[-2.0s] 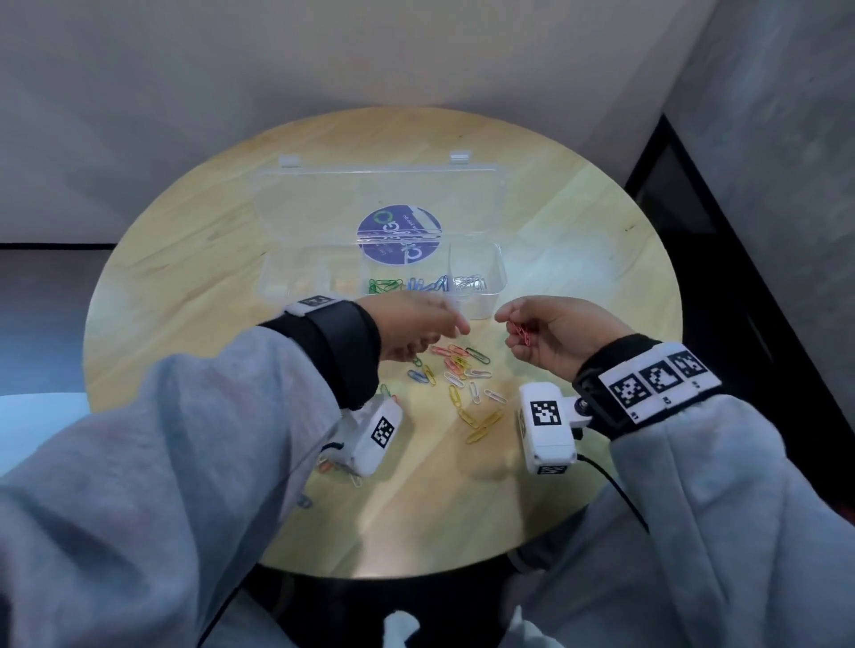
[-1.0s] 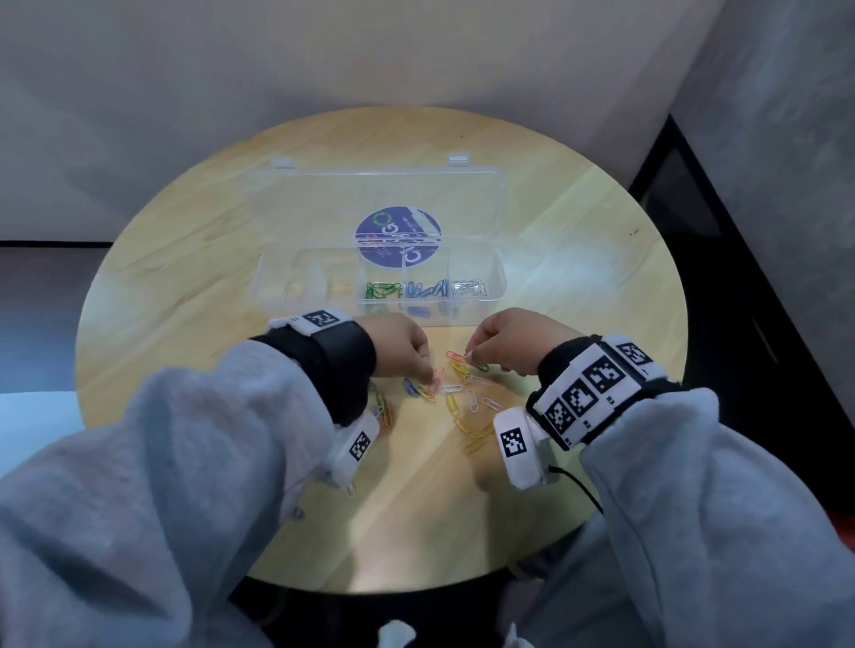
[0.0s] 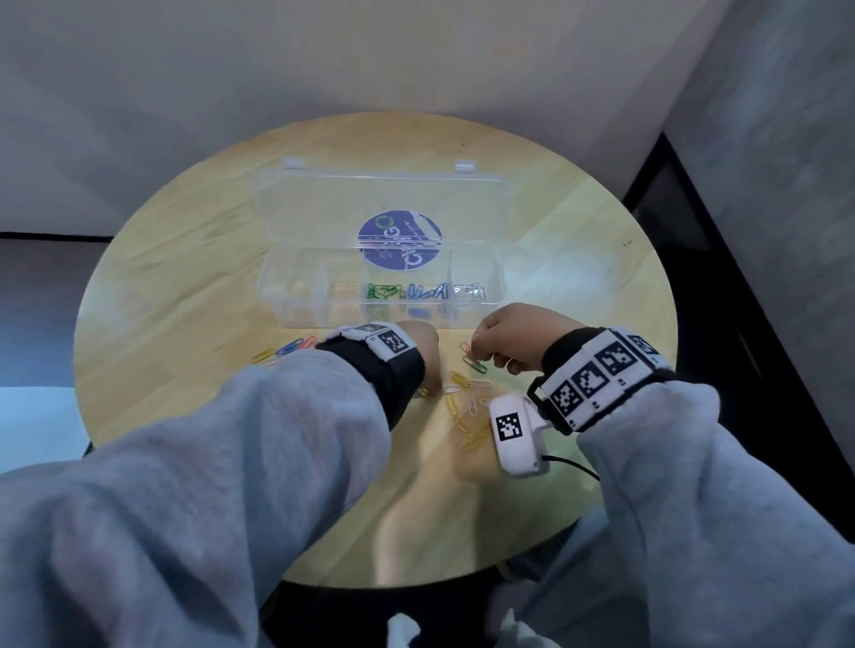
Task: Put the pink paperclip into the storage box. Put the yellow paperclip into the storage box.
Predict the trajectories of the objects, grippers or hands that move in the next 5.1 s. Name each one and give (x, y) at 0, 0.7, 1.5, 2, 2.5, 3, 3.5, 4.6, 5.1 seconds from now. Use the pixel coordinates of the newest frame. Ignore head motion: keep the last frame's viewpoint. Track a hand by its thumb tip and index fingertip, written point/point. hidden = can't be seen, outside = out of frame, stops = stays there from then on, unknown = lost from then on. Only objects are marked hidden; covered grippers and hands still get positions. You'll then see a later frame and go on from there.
bunch of pink paperclips: hidden (486, 348) (343, 292) (343, 306) stops
bunch of pink paperclips: hidden (376, 338) (311, 269) (340, 308) stops
left hand: (440, 387)/(423, 380) (388, 328)/(389, 328) (328, 218)/(326, 242) (350, 242)/(350, 255) (395, 381)/(415, 374) (407, 385)/(418, 383) (404, 385)/(411, 390) (459, 383)/(465, 371) (450, 386)/(455, 386)
right hand: (468, 357)/(480, 357) (472, 331)/(463, 334) (337, 248)/(335, 257) (411, 287)/(393, 283) (477, 422)/(470, 401) (466, 441)/(455, 421) (463, 434)/(468, 442) (485, 443)/(480, 432) (499, 441)/(493, 428)

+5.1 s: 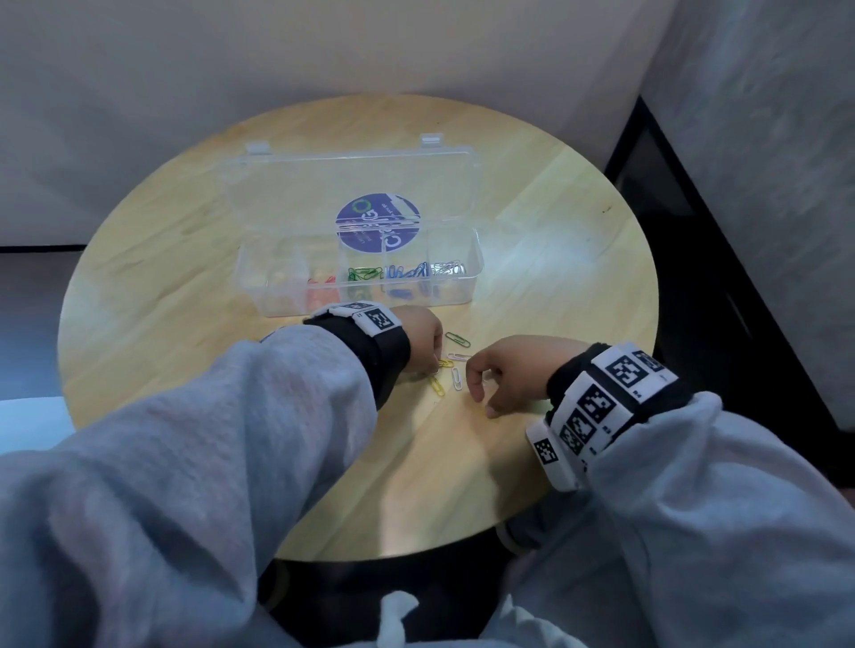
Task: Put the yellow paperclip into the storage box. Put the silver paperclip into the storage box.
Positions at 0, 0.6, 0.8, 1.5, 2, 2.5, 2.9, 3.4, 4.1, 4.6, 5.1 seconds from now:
bunch of yellow paperclips: hidden (391, 329) (380, 328) (342, 326) (314, 324) (279, 294) (252, 271) (265, 274) (283, 279) stops
bunch of yellow paperclips: hidden hidden (490, 333) hidden hidden hidden (314, 260) (300, 279) (282, 302) stops
left hand: (434, 362)/(439, 361) (407, 318)/(418, 311) (423, 345)/(430, 348) (420, 385)/(414, 382) (312, 312)/(315, 307) (244, 285)/(233, 276) (210, 235)/(233, 231) (227, 207)/(251, 219) (433, 373)/(423, 358) (421, 380)/(415, 380) (339, 330)/(349, 318)
right hand: (485, 412)/(478, 399) (487, 379)/(489, 384) (493, 340)/(489, 333) (459, 360)/(456, 354) (441, 371)/(437, 367) (350, 306)/(349, 299) (279, 248)/(258, 248) (297, 257)/(270, 245) (453, 393)/(465, 354) (471, 375)/(454, 355) (465, 330)/(457, 340)

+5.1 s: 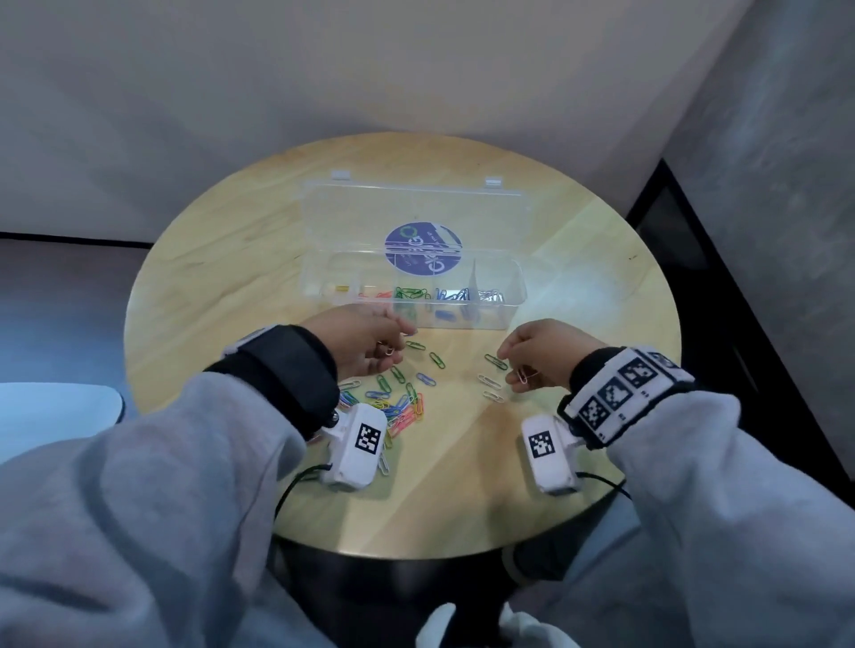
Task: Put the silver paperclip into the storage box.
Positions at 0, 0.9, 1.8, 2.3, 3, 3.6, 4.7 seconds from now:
bunch of silver paperclips: (386, 351) hidden hidden (319, 367) hidden hidden (289, 361)
bunch of silver paperclips: (522, 375) hidden (500, 382) (486, 372) (463, 356) hidden hidden
left hand: (397, 341)/(411, 331) (374, 453)/(394, 445) (397, 398)/(391, 393) (333, 359)/(355, 343) (305, 395)/(308, 390) (325, 429)/(321, 423) (302, 348)/(292, 342)
right hand: (509, 352)/(504, 360) (498, 400)/(498, 385) (497, 398)/(494, 396) (496, 394)/(500, 392) (465, 352)/(456, 346) (379, 433)/(380, 423) (379, 428)/(376, 426)

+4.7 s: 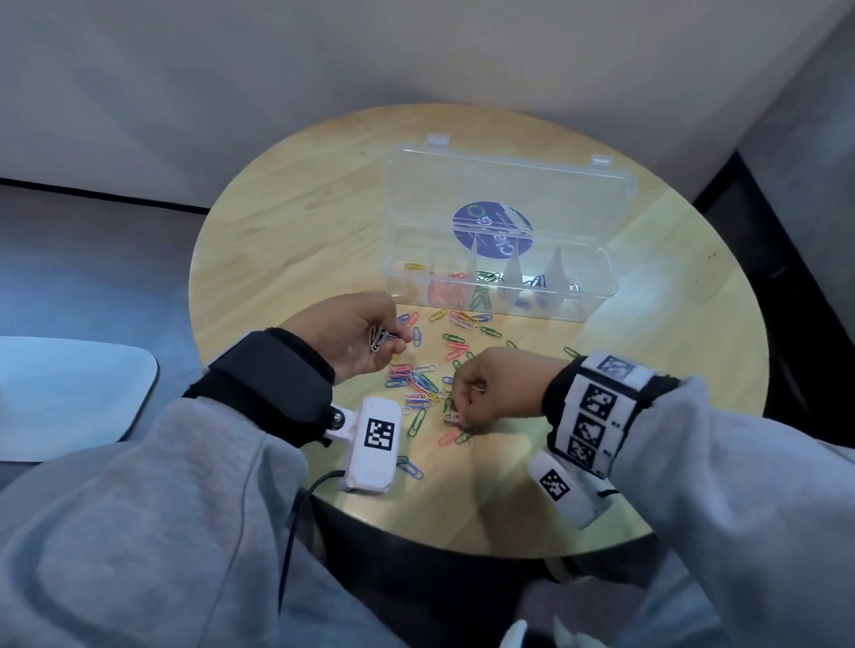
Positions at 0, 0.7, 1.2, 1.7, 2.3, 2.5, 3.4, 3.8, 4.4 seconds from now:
bunch of silver paperclips: (381, 339) hidden hidden hidden (403, 345) (405, 341) hidden hidden hidden
bunch of silver paperclips: hidden (518, 396) hidden hidden hidden (528, 380) (511, 346) (517, 338) (505, 323)
left hand: (392, 327)/(389, 320) (409, 376)/(404, 376) (406, 403)/(409, 401) (433, 374)/(420, 369) (428, 336)/(434, 319) (429, 332)/(441, 324) (472, 341)/(476, 354) (468, 340)/(466, 349) (472, 348)/(464, 353)
right hand: (464, 417)/(466, 416) (499, 378)/(492, 392) (499, 395)/(494, 394) (484, 390)/(489, 389) (510, 376)/(524, 373) (525, 376)/(533, 363) (488, 338)/(477, 324) (495, 335)/(489, 321) (483, 335)/(481, 325)

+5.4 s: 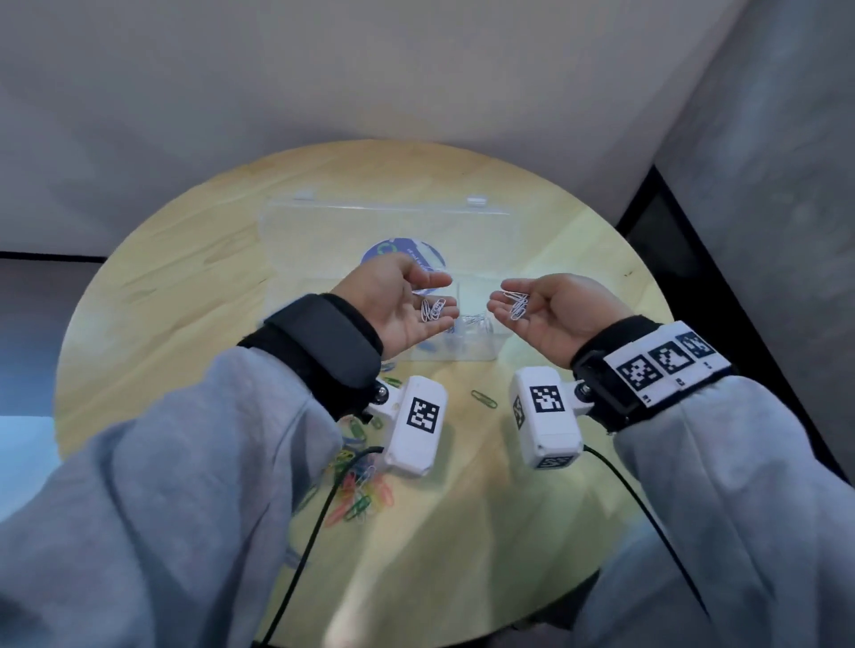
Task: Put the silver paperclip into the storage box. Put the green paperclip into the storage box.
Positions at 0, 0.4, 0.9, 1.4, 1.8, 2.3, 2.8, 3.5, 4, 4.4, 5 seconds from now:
bunch of silver paperclips: (432, 309) (474, 325) stops
bunch of silver paperclips: (516, 303) (479, 325) stops
bunch of green paperclips: hidden hidden hidden hidden hidden hidden hidden hidden hidden (399, 426) (434, 410)
left hand: (427, 284)/(456, 286) (481, 256)/(501, 271) (408, 383)/(424, 376) (416, 400)/(410, 388) (393, 406)/(395, 402) (257, 406)/(266, 404) (280, 457)/(259, 466) (299, 489)/(292, 487) (299, 434)/(278, 434) (293, 401)/(291, 383) (340, 452)/(339, 445)
right hand: (524, 308)/(500, 285) (512, 299)/(489, 281) (499, 394)/(493, 382) (478, 395)/(484, 396) (480, 405)/(475, 409) (422, 403)/(409, 414) (369, 446)/(378, 440) (364, 422)/(387, 420) (372, 425)/(374, 427) (382, 419)/(382, 428) (411, 401)/(396, 391)

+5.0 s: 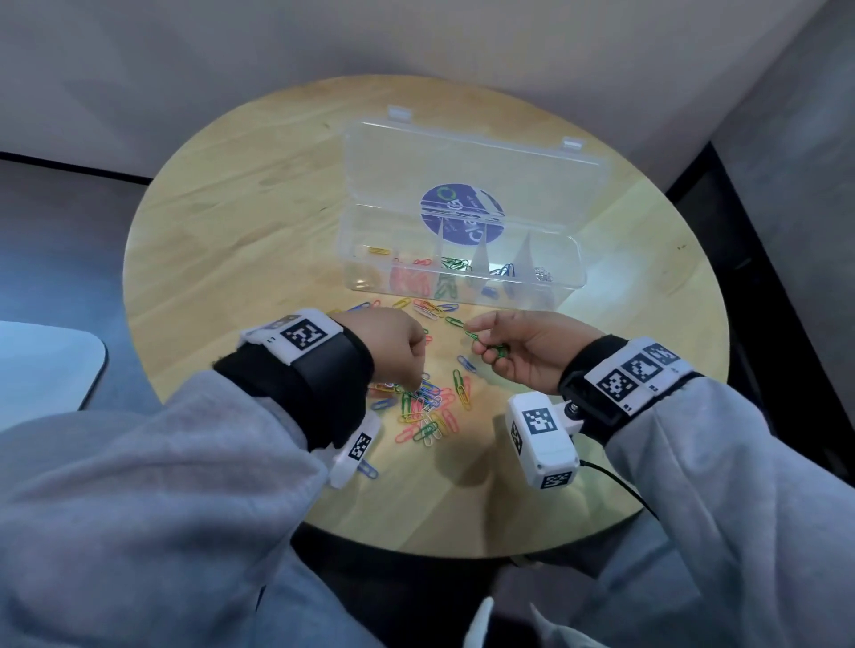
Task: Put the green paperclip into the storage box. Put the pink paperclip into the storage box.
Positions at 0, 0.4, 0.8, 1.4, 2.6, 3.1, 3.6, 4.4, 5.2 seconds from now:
bunch of green paperclips: hidden hidden hidden (385, 309) (453, 259) (459, 264) stops
bunch of green paperclips: (501, 350) (500, 349) (499, 347) (497, 345) (468, 253) (468, 265) stops
bunch of pink paperclips: hidden hidden hidden hidden hidden (450, 417) (450, 417) (470, 418) (415, 323)
pink paperclip: hidden hidden hidden (479, 389) (479, 389) (479, 389) (479, 389) (500, 386) hidden
left hand: (416, 376)/(417, 370) (404, 387)/(418, 382) (395, 399)/(402, 402) (404, 300)/(422, 294) (447, 142)/(475, 202) (441, 295)/(449, 291) (448, 397)/(444, 381) (458, 402)/(461, 393) (418, 310)/(435, 319)
right hand: (482, 338)/(473, 326) (461, 380)/(489, 363) (447, 379)/(464, 377) (466, 347)/(476, 346) (504, 211)/(484, 215) (494, 303)/(485, 303) (493, 392)/(475, 380) (511, 399)/(518, 399) (522, 369)/(518, 363)

